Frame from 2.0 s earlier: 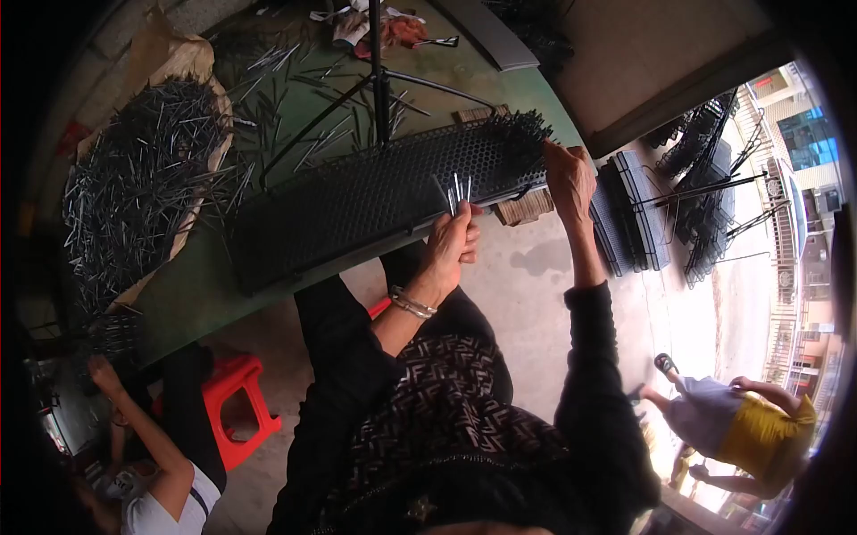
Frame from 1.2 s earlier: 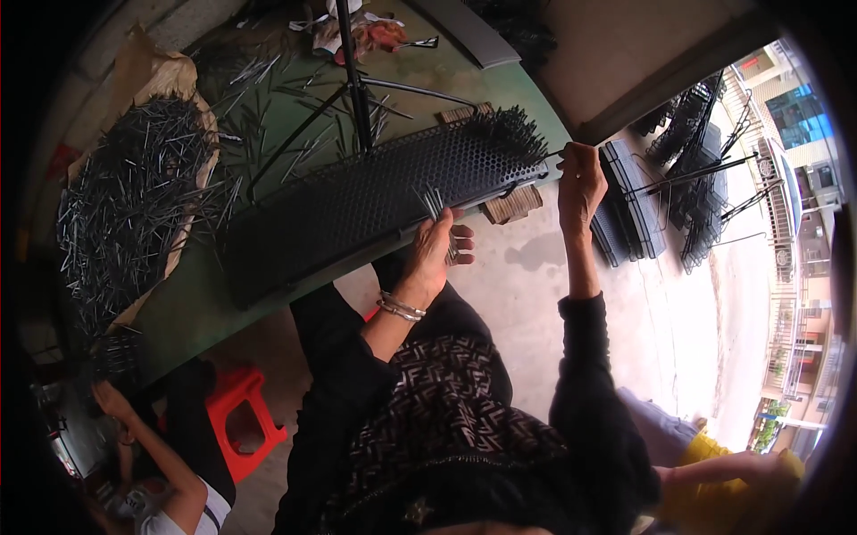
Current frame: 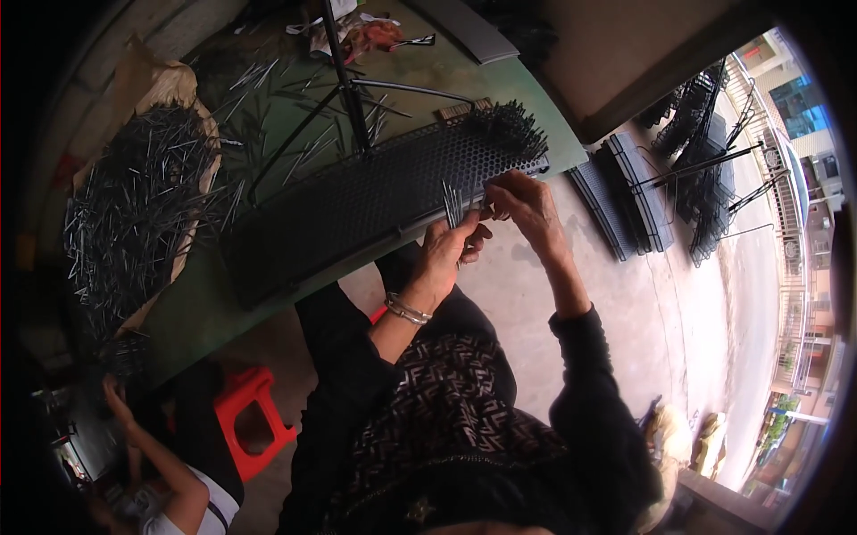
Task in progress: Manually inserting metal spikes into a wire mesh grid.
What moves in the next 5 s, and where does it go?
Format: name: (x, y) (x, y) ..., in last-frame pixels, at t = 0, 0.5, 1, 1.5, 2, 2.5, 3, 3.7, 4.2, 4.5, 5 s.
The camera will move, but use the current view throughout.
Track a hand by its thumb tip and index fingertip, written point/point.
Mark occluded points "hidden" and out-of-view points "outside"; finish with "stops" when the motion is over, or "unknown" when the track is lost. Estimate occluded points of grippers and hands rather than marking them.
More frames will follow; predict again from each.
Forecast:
small bunch of metal spikes: (454, 207) (449, 210) (460, 196) (467, 201) (453, 195) (439, 159) (443, 186) (441, 187) (446, 193) stops
thin metal spike: (479, 198) (553, 153) (539, 141) hidden hidden hidden hidden hidden hidden hidden hidden
left hand: (476, 212)/(487, 216) (458, 206)/(470, 213) (474, 205)/(486, 214) (482, 208)/(497, 224) (453, 176)/(485, 206) (445, 169)/(459, 177) (459, 183)/(467, 198) (447, 191)/(463, 200) (455, 201)/(469, 212) stops
right hand: (497, 186)/(494, 189) (575, 146)/(576, 143) (548, 141)/(552, 141) (479, 194)/(489, 212) (488, 173)/(488, 174) (460, 202)/(459, 183) (475, 158)/(473, 173) (478, 154)/(472, 162) (506, 102)/(502, 97) (503, 98)/(501, 94) (500, 98)/(498, 94)

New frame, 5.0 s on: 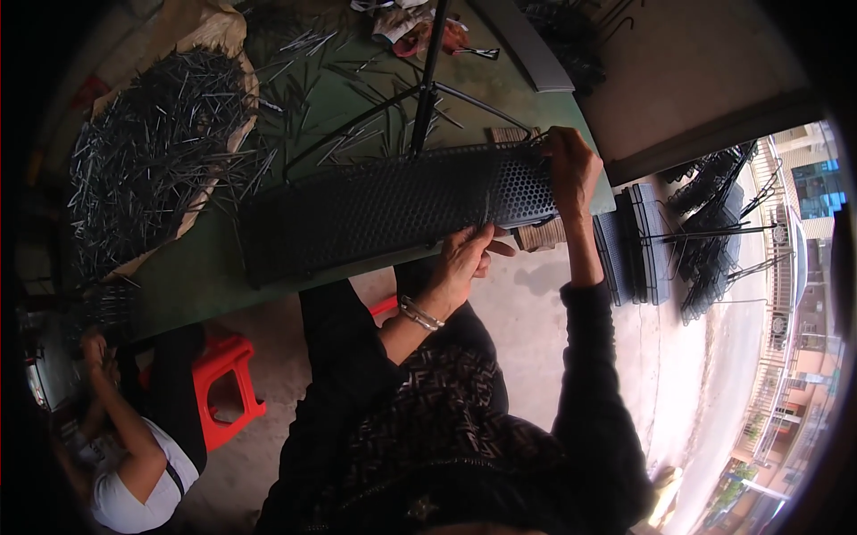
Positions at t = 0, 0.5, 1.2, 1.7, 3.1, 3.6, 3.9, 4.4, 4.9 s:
small bunch of metal spikes: (487, 211) (489, 205) (495, 218) (513, 229) hidden hidden hidden hidden hidden
left hand: (490, 224)/(504, 235) (491, 220)/(506, 229) (500, 220)/(514, 226) (506, 225)/(520, 240) (413, 267)/(423, 275) (401, 273)/(412, 277) (406, 276)/(416, 279) (400, 273)/(414, 275) (218, 200)/(237, 192)
right hand: (556, 135)/(554, 131) (543, 138)/(542, 136) (511, 198)/(510, 204) (517, 205)/(516, 213) (558, 151)/(558, 150) (556, 153)/(557, 149) (551, 145)/(553, 138) (544, 150)/(548, 142) (450, 207)/(445, 200)

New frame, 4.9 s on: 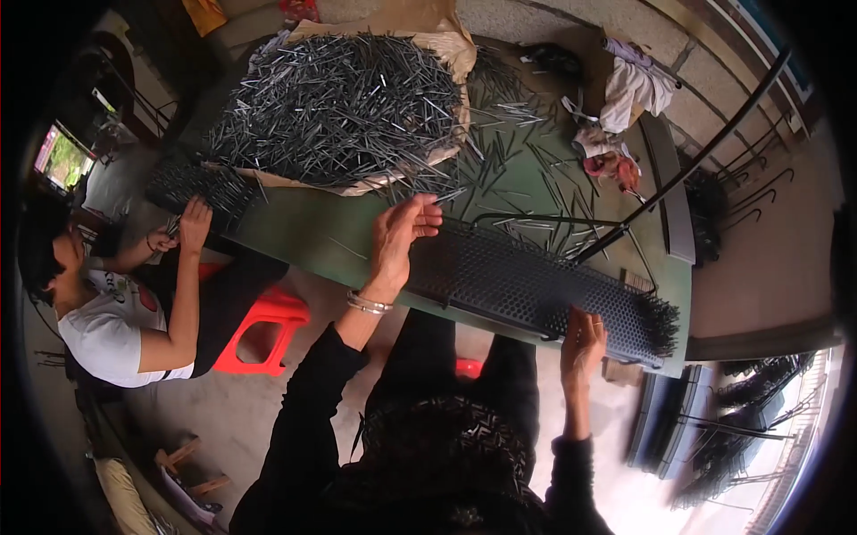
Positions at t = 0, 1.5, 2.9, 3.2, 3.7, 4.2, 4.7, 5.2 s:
large bunch of metal spikes: hidden hidden hidden hidden (426, 144) (430, 116) (437, 123) (436, 123)
left hand: (418, 197)/(432, 202) (373, 160)/(392, 135) (390, 164)/(408, 143) (397, 164)/(414, 141) (411, 156)/(414, 133) (437, 106)/(433, 108) (451, 116)/(452, 117) (438, 100)/(443, 103)

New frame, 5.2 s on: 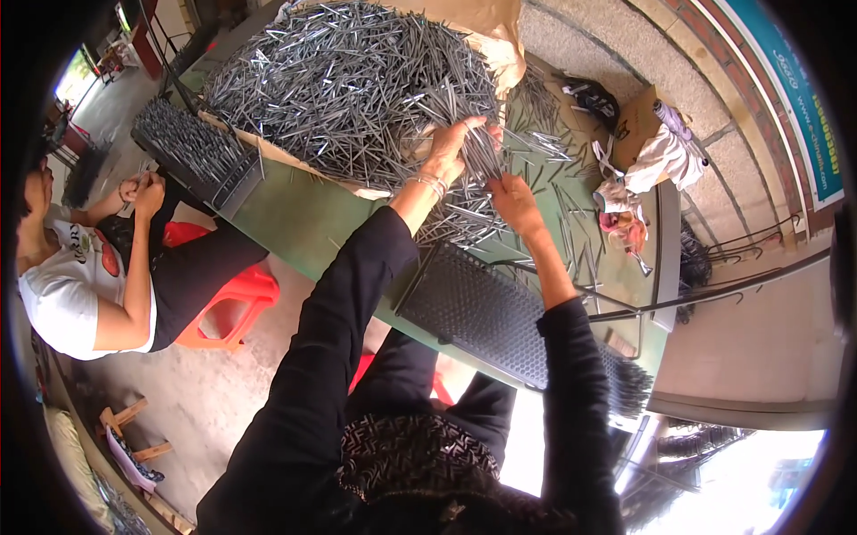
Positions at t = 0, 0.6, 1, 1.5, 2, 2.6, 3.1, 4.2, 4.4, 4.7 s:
large bunch of metal spikes: (469, 138) (413, 128) (394, 155) (399, 158) (399, 163) (393, 172) (391, 177) (376, 211) stops
left hand: (482, 116)/(484, 119) (442, 132)/(442, 136) (414, 168)/(407, 160) (424, 171)/(420, 168) (421, 165)/(426, 170) (414, 165)/(414, 174) (411, 170)/(414, 168) (395, 209)/(384, 196) (395, 216)/(383, 199) (397, 221)/(384, 206)
right hand: (486, 183)/(492, 185) (471, 185)/(484, 170) (428, 175)/(427, 171) (436, 161)/(440, 157) (453, 169)/(464, 174) (436, 174)/(436, 176) (418, 190)/(426, 178) (372, 199)/(387, 173) (370, 205)/(375, 188) (382, 193)/(385, 192)

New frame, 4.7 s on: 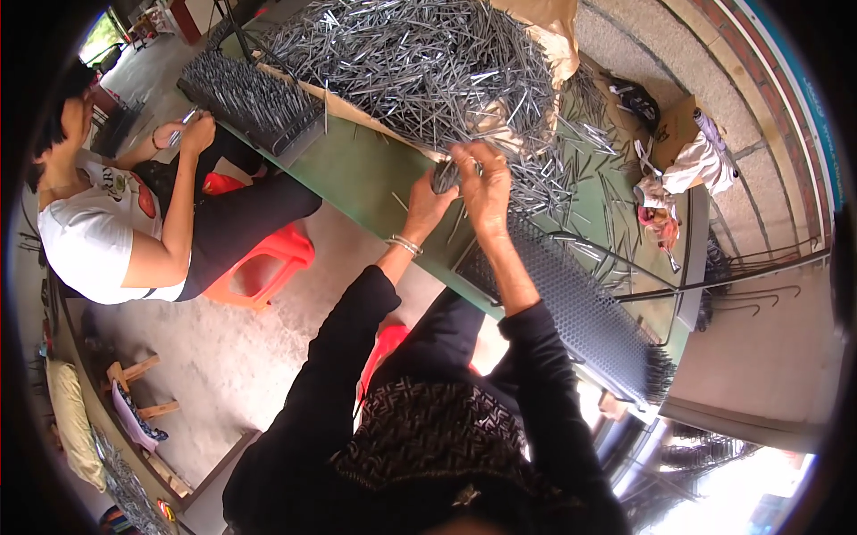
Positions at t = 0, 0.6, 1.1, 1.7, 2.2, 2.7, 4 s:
large bunch of metal spikes: (445, 175) (431, 167) (566, 280) (589, 350) (589, 361) (585, 353) (593, 367)
thin metal spike: hidden hidden hidden hidden (604, 372) (625, 382) hidden
left hand: (459, 189)/(447, 174) (448, 162)/(449, 166) (575, 292)/(579, 289) (599, 360)/(597, 359) (596, 373)/(598, 368) (598, 364)/(593, 368) (604, 375)/(598, 379)
right hand: (459, 155)/(461, 156) (536, 178)/(524, 180) (605, 278)/(595, 284) (617, 354)/(613, 355) (618, 365)/(613, 362) (649, 386)/(647, 382) (663, 346)/(663, 343)

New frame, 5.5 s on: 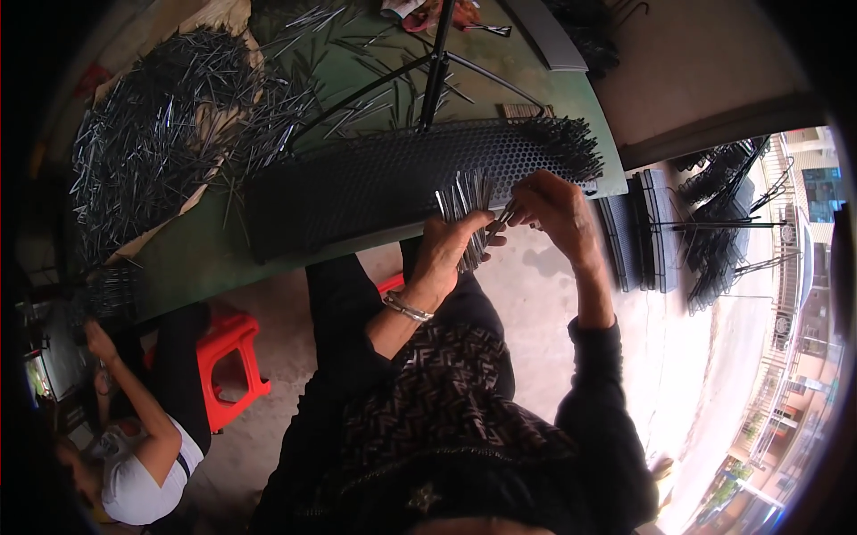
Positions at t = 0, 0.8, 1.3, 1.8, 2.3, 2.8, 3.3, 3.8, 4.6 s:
large bunch of metal spikes: (467, 213) (474, 213) (474, 213) (477, 216) (473, 215) (479, 213) (481, 215) (487, 222) (479, 220)
left hand: (492, 213)/(496, 214) (498, 214)/(500, 219) (496, 212)/(499, 217) (500, 214)/(503, 216) (496, 210)/(499, 214) (501, 211)/(503, 218) (504, 216)/(503, 219) (511, 224)/(514, 225) (505, 215)/(508, 219)
right hand: (527, 189)/(522, 191) (570, 119)/(567, 120) (559, 129)/(557, 123) (516, 197)/(509, 196) (593, 145)/(591, 144) (566, 135)/(566, 131) (560, 145)/(565, 135) (522, 200)/(518, 205) (601, 165)/(597, 160)

